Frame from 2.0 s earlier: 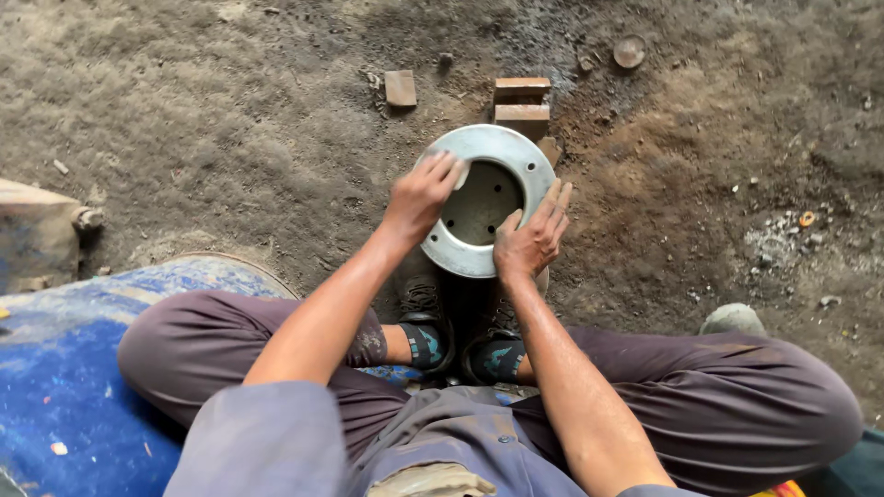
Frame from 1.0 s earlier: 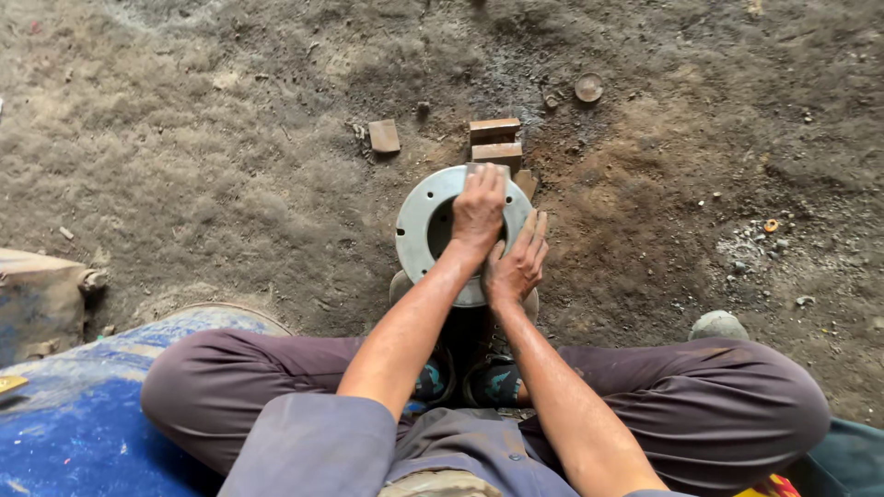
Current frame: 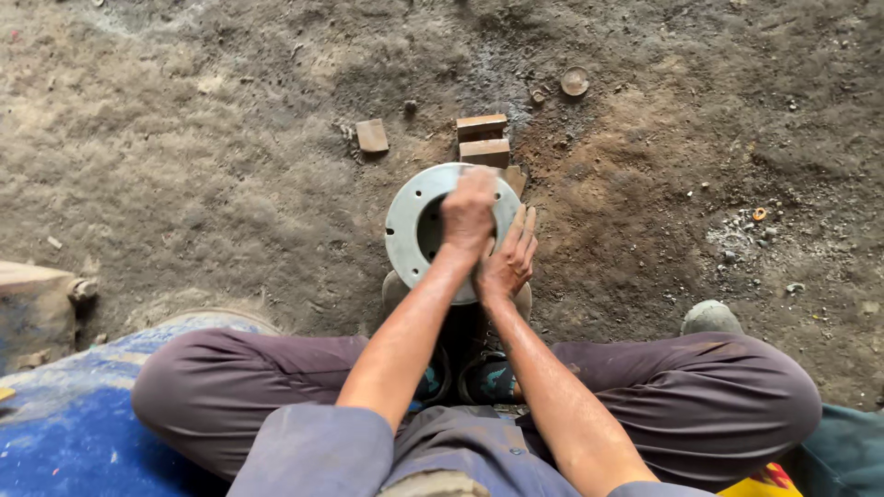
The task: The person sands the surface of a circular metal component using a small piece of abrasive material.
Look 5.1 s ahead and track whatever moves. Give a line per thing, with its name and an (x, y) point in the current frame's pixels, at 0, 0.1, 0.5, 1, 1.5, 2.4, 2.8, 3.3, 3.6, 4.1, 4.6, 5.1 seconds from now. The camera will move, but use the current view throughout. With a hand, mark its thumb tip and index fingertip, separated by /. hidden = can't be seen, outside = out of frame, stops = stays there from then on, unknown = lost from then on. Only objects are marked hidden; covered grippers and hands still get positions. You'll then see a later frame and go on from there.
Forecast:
circular flanged metal component: (456, 232) (456, 233) (455, 230) (458, 234) (462, 235) (466, 236) (467, 233) (471, 230) (473, 231) (473, 235) (474, 233) (473, 227)
small piece of sandpaper: (478, 174) (500, 181) (479, 168) (493, 178) (416, 222) (440, 194) (416, 218) (428, 209) (453, 186) (421, 250) (441, 282) (434, 254)
left hand: (481, 185)/(487, 177) (506, 202)/(508, 187) (480, 183)/(486, 172) (485, 187)/(494, 182) (417, 231)/(421, 211) (438, 196)/(443, 182) (421, 221)/(424, 210) (421, 214)/(429, 206) (445, 188)/(458, 178) (417, 254)/(426, 242) (446, 297)/(452, 281) (431, 264)/(438, 250)

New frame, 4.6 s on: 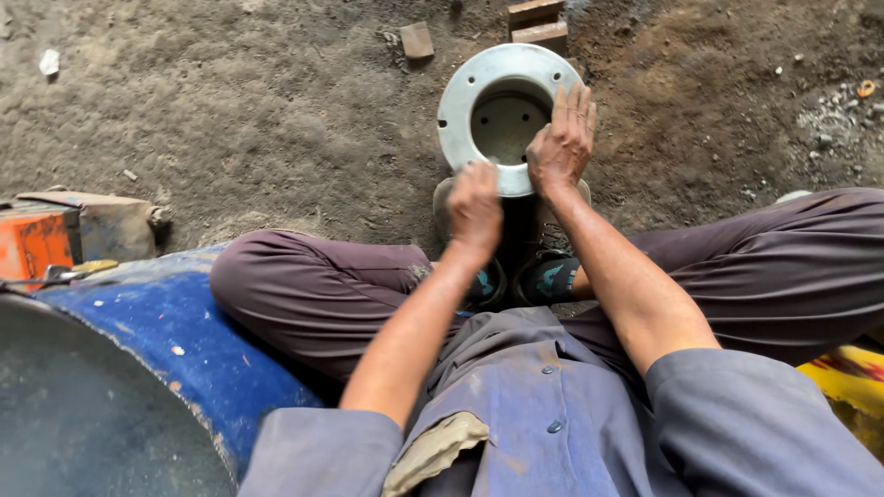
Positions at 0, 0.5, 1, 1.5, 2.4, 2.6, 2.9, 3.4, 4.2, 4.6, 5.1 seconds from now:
small piece of sandpaper: (479, 170) (471, 143) (451, 128) (474, 139) (491, 157) (520, 173) (442, 128) (455, 122) (459, 131) (463, 92) (467, 81)
left hand: (486, 186)/(491, 168) (468, 154)/(475, 139) (460, 144)/(461, 135) (475, 150)/(476, 135) (484, 173)/(502, 159) (521, 184)/(528, 167) (444, 136)/(450, 124) (458, 132)/(463, 120) (456, 140)/(460, 115) (460, 96)/(465, 80) (471, 92)/(470, 63)
right hand: (550, 127)/(565, 83) (550, 121)/(561, 85) (547, 120)/(557, 87) (555, 119)/(558, 92) (569, 115)/(582, 78) (567, 113)/(591, 81) (565, 113)/(588, 86) (553, 125)/(553, 89) (548, 135)/(546, 93) (547, 135)/(546, 94) (549, 137)/(553, 92)

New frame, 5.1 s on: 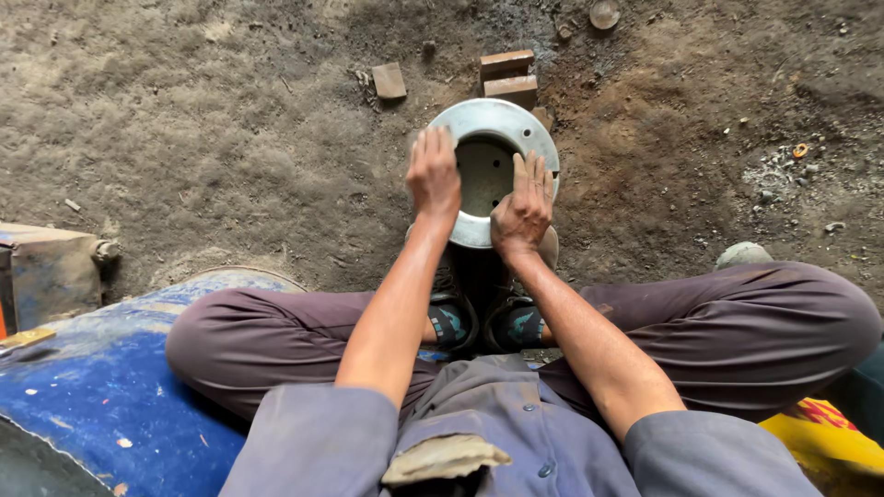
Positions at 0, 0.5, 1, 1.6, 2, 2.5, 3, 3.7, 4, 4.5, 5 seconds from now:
small piece of sandpaper: (439, 139) (442, 142) (482, 113) (490, 106) (502, 112) (513, 119) (492, 125) (463, 144) (450, 143) (503, 114) (500, 112)
left hand: (443, 149)/(442, 123) (445, 159)/(448, 132) (481, 132)/(497, 115) (498, 121)/(509, 112) (498, 127)/(513, 119) (498, 129)/(512, 118) (488, 139)/(502, 127) (460, 162)/(470, 147) (444, 167)/(438, 145) (439, 172)/(427, 141) (441, 169)/(429, 140)
right hand: (516, 196)/(520, 156) (511, 195)/(535, 149) (513, 191)/(548, 154) (512, 191)/(543, 152) (514, 188)/(547, 151) (513, 188)/(546, 154) (509, 192)/(539, 152) (490, 182)/(487, 137) (456, 167)/(441, 140) (483, 155)/(498, 114) (485, 143)/(494, 108)

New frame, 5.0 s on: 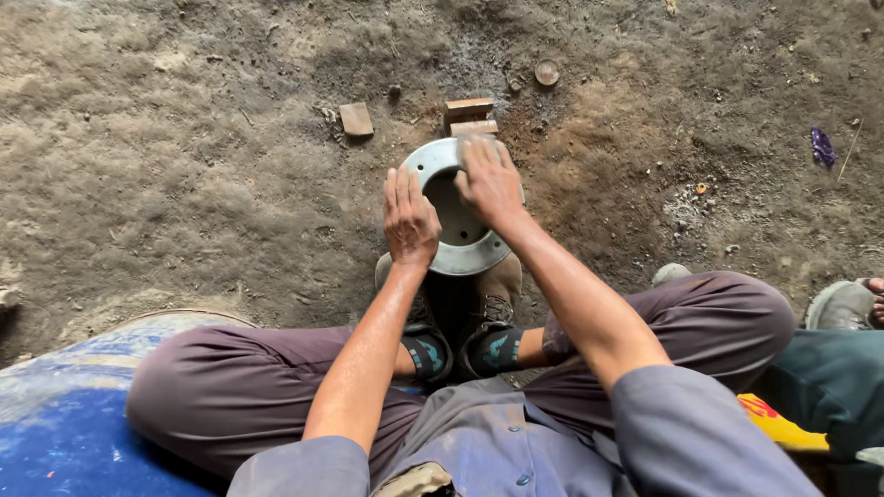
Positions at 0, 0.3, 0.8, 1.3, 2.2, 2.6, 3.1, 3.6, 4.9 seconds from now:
small piece of sandpaper: (474, 146) (475, 144) (497, 152) (499, 159) (421, 146) (489, 147) (498, 139) (489, 128) (523, 184)
right hand: (459, 174)/(468, 142) (459, 170)/(473, 140) (483, 176)/(492, 145) (494, 176)/(498, 159) (414, 157)/(413, 154) (489, 149)/(496, 136) (497, 148)/(507, 126) (484, 143)/(504, 108) (521, 201)/(512, 174)

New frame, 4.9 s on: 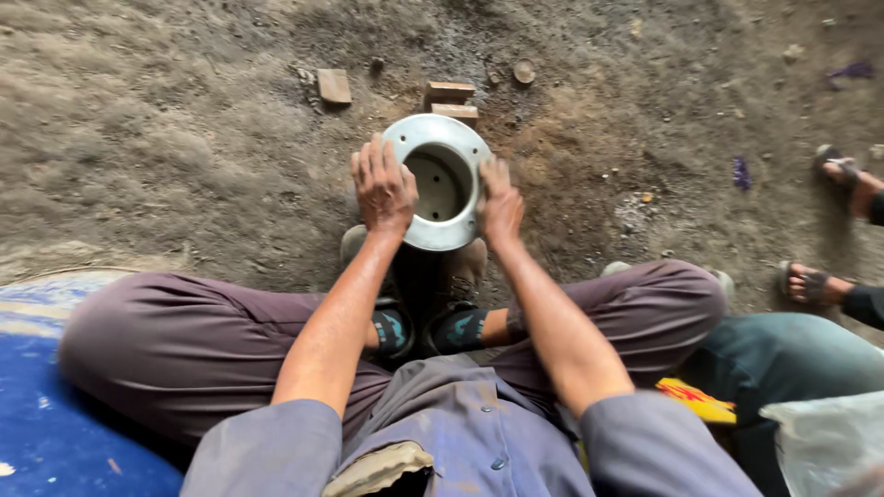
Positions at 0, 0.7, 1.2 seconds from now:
small piece of sandpaper: (490, 170) (465, 201) (483, 211)
right hand: (488, 186)/(481, 158) (462, 215)/(451, 193) (478, 223)/(467, 204)

